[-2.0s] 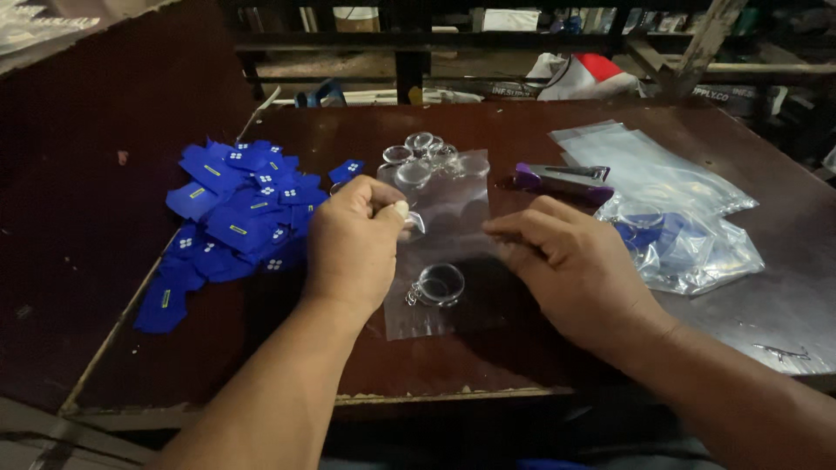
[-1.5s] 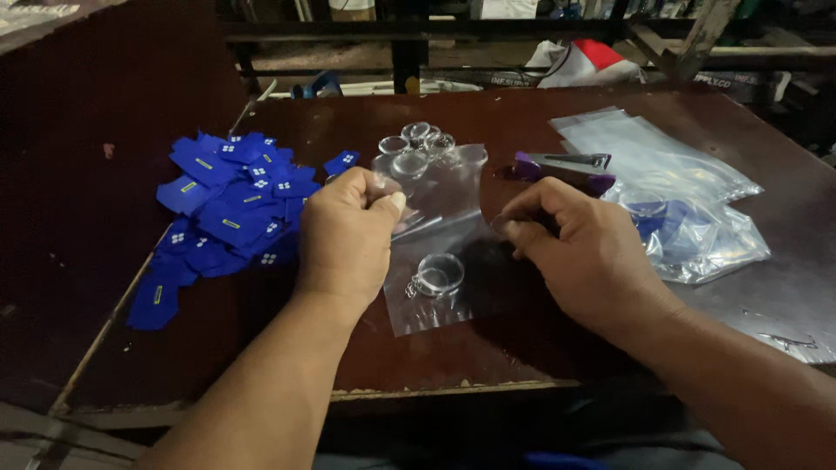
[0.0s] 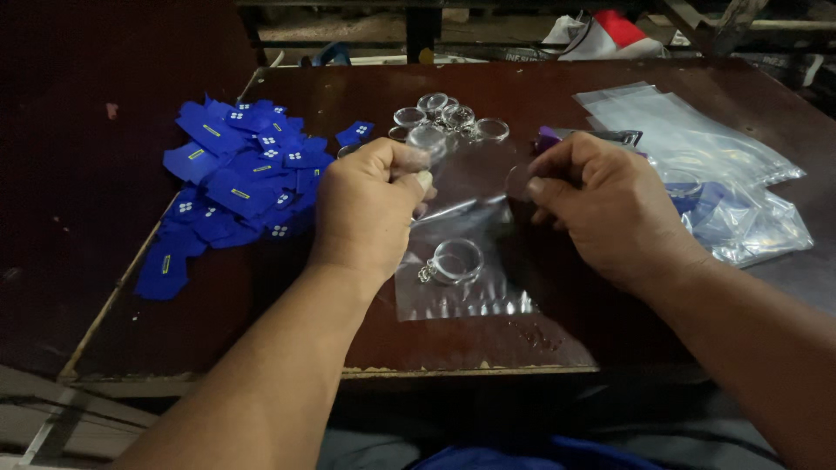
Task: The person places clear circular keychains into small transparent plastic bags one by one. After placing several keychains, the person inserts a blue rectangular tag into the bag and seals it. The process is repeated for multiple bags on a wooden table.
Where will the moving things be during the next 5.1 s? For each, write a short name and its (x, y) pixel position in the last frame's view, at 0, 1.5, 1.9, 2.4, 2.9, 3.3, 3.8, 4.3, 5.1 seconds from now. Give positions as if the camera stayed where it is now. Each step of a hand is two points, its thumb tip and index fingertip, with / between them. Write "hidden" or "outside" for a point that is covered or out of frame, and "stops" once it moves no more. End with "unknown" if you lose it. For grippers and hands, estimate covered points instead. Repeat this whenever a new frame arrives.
clear plastic bag with keychain: (464, 225) (463, 227) (468, 227) (462, 227) (474, 178) (479, 189) (478, 188) (474, 188) (478, 176)
clear round plastic disc: (524, 183) (499, 106) (486, 134) (484, 147) (492, 100) (496, 119) (473, 188) (478, 189) (469, 222)
left hand: (422, 179)/(433, 165) (433, 172)/(433, 178) (429, 174)/(430, 178) (430, 172)/(432, 176) (432, 190)/(434, 176) (440, 174)/(434, 195) (436, 176)/(435, 192) (452, 185)/(447, 168) (437, 152)/(435, 186)
right hand: (536, 186)/(530, 179) (505, 106)/(512, 109) (494, 137)/(501, 132) (500, 139)/(497, 119) (516, 86)/(526, 86) (524, 100)/(531, 105) (519, 99)/(524, 101) (508, 101)/(521, 101) (482, 189)/(478, 186)

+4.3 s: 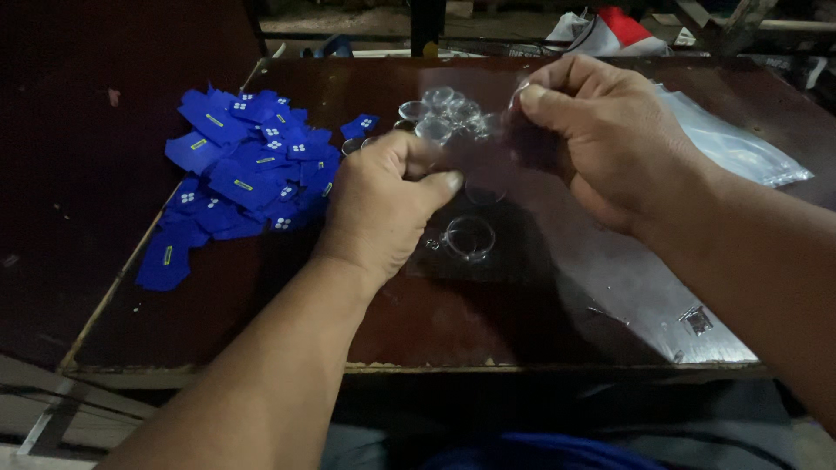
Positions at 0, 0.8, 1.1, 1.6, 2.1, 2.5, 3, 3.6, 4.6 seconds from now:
clear plastic bag with keychain: (481, 183) (485, 170) (490, 165) (489, 186) (477, 211) (468, 204) (467, 234) (467, 229) (471, 217)
clear round plastic disc: (485, 184) (474, 217) (470, 229) (486, 259) (487, 276) (479, 270) (476, 295) (472, 282) (478, 276)
left hand: (458, 179)/(453, 163) (443, 145)/(441, 180) (475, 183)/(452, 201) (465, 172)/(448, 179) (440, 172)/(440, 178) (434, 162)/(432, 171) (439, 165)/(439, 181) (447, 175)/(440, 180) (431, 177)/(438, 170)
right hand: (517, 94)/(531, 94) (489, 184)/(485, 180) (496, 182)/(501, 182) (509, 169)/(517, 178) (512, 172)/(508, 164) (516, 175)/(509, 157) (507, 171)/(492, 162) (503, 179)/(496, 189) (509, 175)/(502, 175)

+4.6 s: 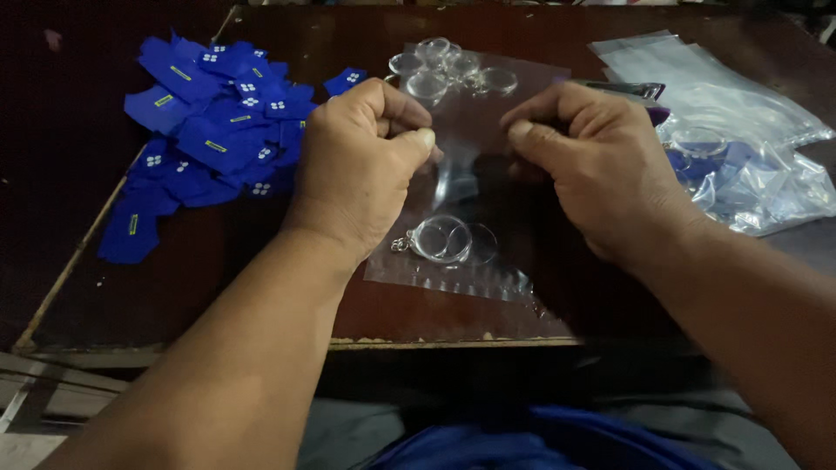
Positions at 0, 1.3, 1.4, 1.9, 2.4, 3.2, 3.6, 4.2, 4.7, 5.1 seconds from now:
clear plastic bag with keychain: (468, 179) (486, 171) (487, 181) (489, 179) (489, 181) (491, 182) (467, 201) (469, 226) (470, 219) (456, 208)
clear round plastic disc: (474, 244) (500, 235) (511, 241) (512, 242) (513, 245) (514, 243) (512, 256) (511, 263) (511, 260) (500, 248)
blue tag with yellow label: (131, 230) (131, 230) (131, 230) hidden hidden (264, 84) (453, 188) (460, 198) (482, 143) (525, 105)
left hand: (423, 135)/(431, 126) (441, 132)/(450, 135) (430, 124)/(436, 84) (215, 135)/(173, 149) (147, 149)/(149, 160) (244, 74)/(238, 64) (445, 149)/(440, 161) (444, 164)/(459, 157) (430, 155)/(432, 155) (399, 154)/(367, 61)
right hand: (510, 132)/(502, 132) (508, 118)/(500, 115) (510, 116)/(513, 128) (512, 117)/(512, 127) (516, 120)/(515, 130) (520, 120)/(516, 121) (490, 138)/(487, 143) (448, 167)/(451, 141) (500, 135)/(494, 128) (522, 119)/(511, 112)

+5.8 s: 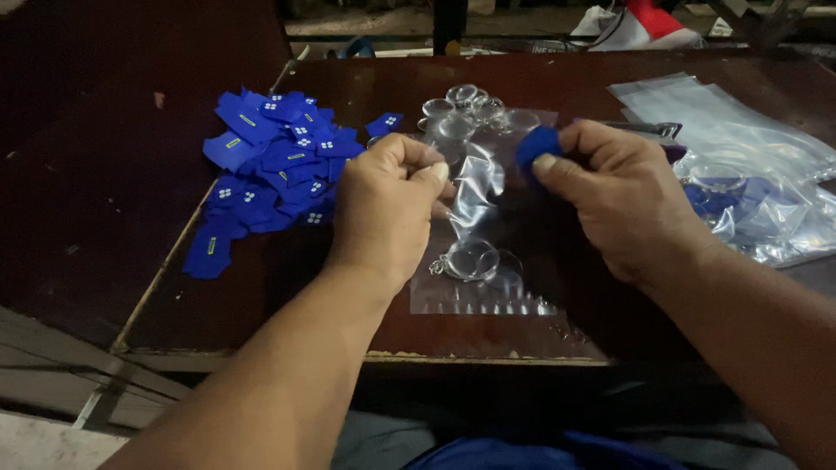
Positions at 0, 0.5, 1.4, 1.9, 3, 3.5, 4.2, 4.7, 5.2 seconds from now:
clear plastic bag with keychain: (486, 213) (490, 227) (498, 217) (501, 216) (478, 197) (461, 214) (460, 211) (466, 209) (457, 191)
clear round plastic disc: (500, 270) (501, 280) (528, 259) (528, 259) (510, 254) (506, 251) (503, 253) (502, 252) (493, 241)
blue tag with yellow label: (538, 154) (547, 113) (525, 95) (522, 109) (523, 180) (496, 188) (522, 153) (548, 156) (554, 145)
left hand: (442, 170)/(442, 167) (444, 184)/(453, 176) (462, 176)/(465, 182) (461, 173)/(463, 181) (436, 156)/(439, 166) (415, 172)/(422, 176) (420, 170)/(420, 162) (416, 172)/(422, 162) (416, 151)/(420, 147)
right hand: (532, 165)/(530, 160) (542, 117)/(542, 112) (516, 101)/(536, 101) (519, 113)/(527, 122) (549, 150)/(530, 140) (516, 181)/(515, 177) (549, 153)/(550, 159) (562, 157)/(560, 106) (569, 133)/(568, 129)

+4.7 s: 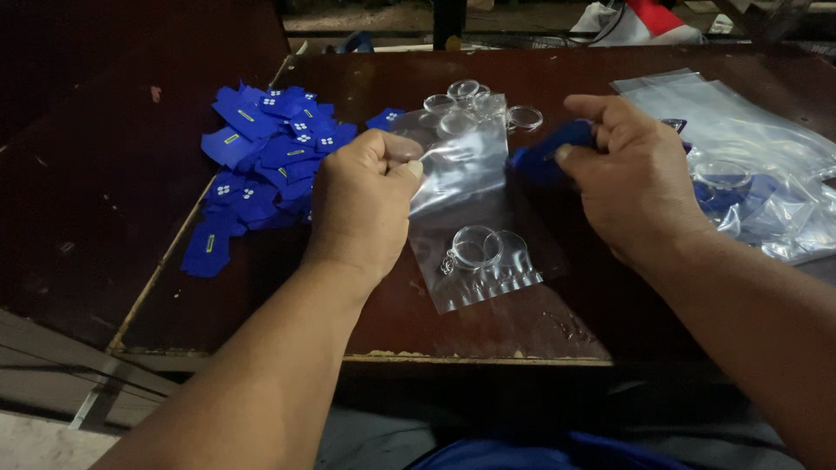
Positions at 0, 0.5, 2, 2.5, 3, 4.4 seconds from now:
clear plastic bag with keychain: (468, 206) (459, 188) (476, 207) (474, 208) (471, 205) (479, 213)
blue tag with yellow label: (551, 153) (557, 142) (559, 123) (567, 117) (528, 143) (519, 148)
left hand: (417, 169)/(423, 159) (417, 148)/(421, 143) (428, 164)/(430, 171) (429, 171)/(435, 167) (424, 164)/(429, 165) (431, 172)/(439, 167)
right hand: (565, 154)/(563, 102) (572, 129)/(571, 125) (571, 140)/(585, 124) (576, 126)/(591, 123) (549, 158)/(543, 147) (544, 156)/(538, 158)

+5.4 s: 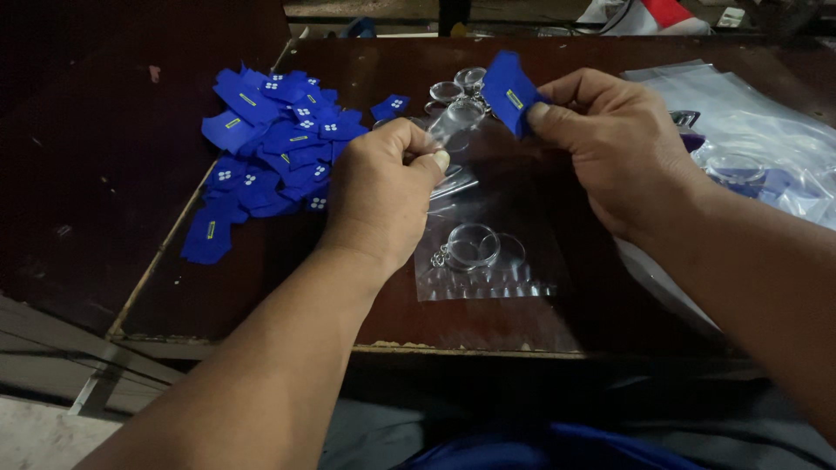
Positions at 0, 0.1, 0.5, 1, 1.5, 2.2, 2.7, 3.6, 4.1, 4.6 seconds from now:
blue tag with yellow label: (512, 95) (514, 94) (522, 112) (479, 171) (479, 171) (502, 165) (525, 159) (564, 134) (546, 151) (551, 127)
right hand: (528, 111)/(535, 104) (528, 108)/(534, 99) (567, 77)/(544, 94) (583, 106)/(570, 101) (559, 140)/(539, 119) (517, 173)/(523, 161) (549, 158)/(546, 162) (563, 145)/(560, 124) (571, 138)/(568, 109) (580, 137)/(571, 121)

